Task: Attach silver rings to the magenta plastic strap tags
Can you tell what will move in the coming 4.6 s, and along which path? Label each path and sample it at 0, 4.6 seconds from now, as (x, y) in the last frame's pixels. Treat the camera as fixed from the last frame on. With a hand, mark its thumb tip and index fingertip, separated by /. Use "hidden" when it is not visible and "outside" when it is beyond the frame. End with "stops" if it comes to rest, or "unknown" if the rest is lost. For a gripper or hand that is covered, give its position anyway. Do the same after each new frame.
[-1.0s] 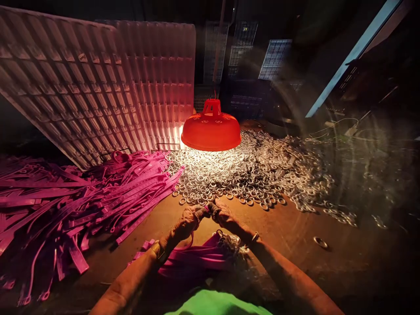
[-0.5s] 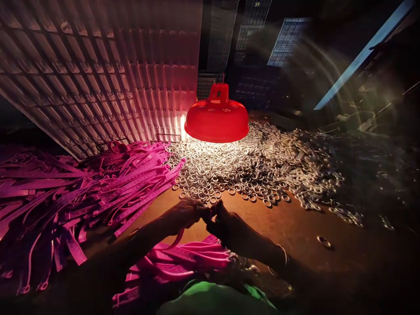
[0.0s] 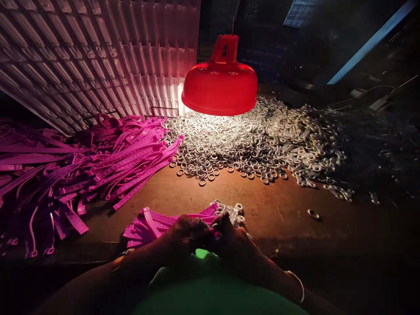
left hand: (216, 232)/(208, 245) (199, 163)/(191, 166)
right hand: (210, 237)/(209, 230) (205, 164)/(201, 164)

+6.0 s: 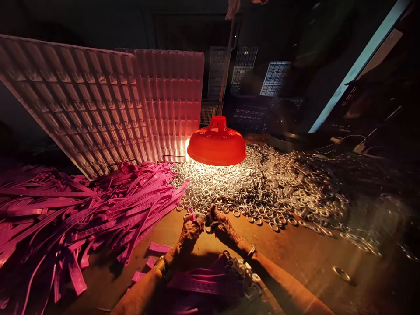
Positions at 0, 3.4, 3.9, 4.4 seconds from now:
magenta plastic strap tag: hidden (209, 233) (218, 286) (216, 295)
left hand: (207, 214)/(202, 224) (212, 229)/(203, 239) (220, 276)/(213, 303) (221, 290)/outside
right hand: (209, 218)/(207, 218) (206, 240)/(206, 240) (221, 302)/(221, 298) (215, 307)/(217, 309)

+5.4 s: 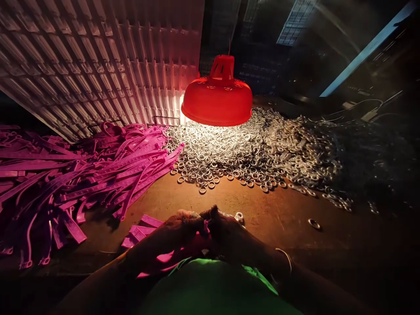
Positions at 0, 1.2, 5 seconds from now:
magenta plastic strap tag: (206, 227) (195, 230) hidden
left hand: (206, 220)/(202, 236) (195, 227)/(180, 235) unknown

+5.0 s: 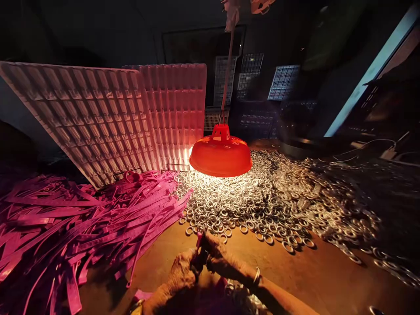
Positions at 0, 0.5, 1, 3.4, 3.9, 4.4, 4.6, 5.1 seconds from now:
magenta plastic strap tag: (199, 242) (195, 247) (184, 242) hidden hidden hidden hidden hidden
magenta plastic strap tag: hidden hidden hidden hidden hidden (195, 287) (196, 290) outside

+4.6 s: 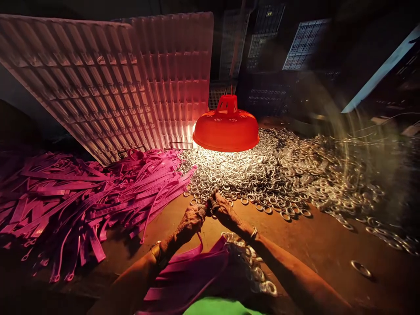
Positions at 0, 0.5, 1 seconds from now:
magenta plastic strap tag: (199, 246) (201, 280) (171, 304)
left hand: (213, 210)/(205, 217) (221, 246)/(209, 259) (228, 262)/(218, 283)
right hand: (210, 198)/(210, 204) (221, 266)/(220, 254) (221, 287)/(223, 280)

